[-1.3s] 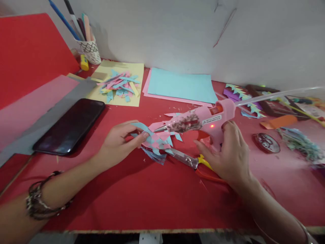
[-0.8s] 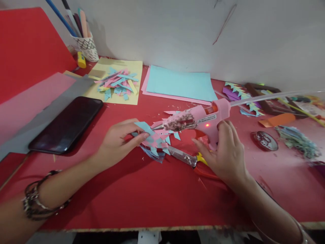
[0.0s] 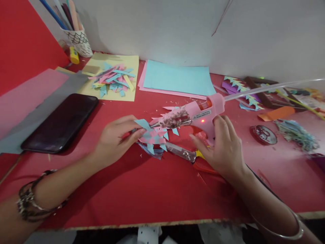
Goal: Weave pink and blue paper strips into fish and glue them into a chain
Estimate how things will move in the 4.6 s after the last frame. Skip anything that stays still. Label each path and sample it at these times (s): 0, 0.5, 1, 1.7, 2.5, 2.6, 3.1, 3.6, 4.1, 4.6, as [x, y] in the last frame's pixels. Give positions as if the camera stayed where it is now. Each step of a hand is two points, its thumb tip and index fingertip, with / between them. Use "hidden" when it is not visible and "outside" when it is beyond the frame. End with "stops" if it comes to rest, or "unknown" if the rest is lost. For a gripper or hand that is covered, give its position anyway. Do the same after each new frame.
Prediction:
pink hot glue gun: [199, 114] [201, 115] [205, 117] [213, 114] [234, 117] [237, 120] stops
pink and blue woven paper fish chain: [155, 134] [155, 134] [157, 136] [156, 133] [155, 121] [154, 120] [152, 121] [154, 122] [155, 121] [161, 128]
blue thread tassel: [153, 152] [153, 152] [153, 152] [153, 152] [153, 152] [153, 152] [144, 164] [197, 144] [191, 141] hidden
left hand: [143, 128]/[144, 137] [143, 129]/[146, 137] [144, 131]/[147, 138] [142, 130]/[146, 136] [133, 116]/[135, 125] [131, 115]/[133, 123] [130, 116]/[133, 126] [131, 116]/[133, 125] [133, 117]/[134, 129] [142, 129]/[143, 138]
right hand: [191, 133]/[200, 121] [196, 132]/[201, 121] [200, 133]/[205, 123] [201, 130]/[209, 126] [224, 119]/[227, 120] [189, 138]/[187, 141] [154, 163]/[150, 166] [203, 139]/[201, 137] [188, 139]/[187, 142] [182, 141]/[173, 143]

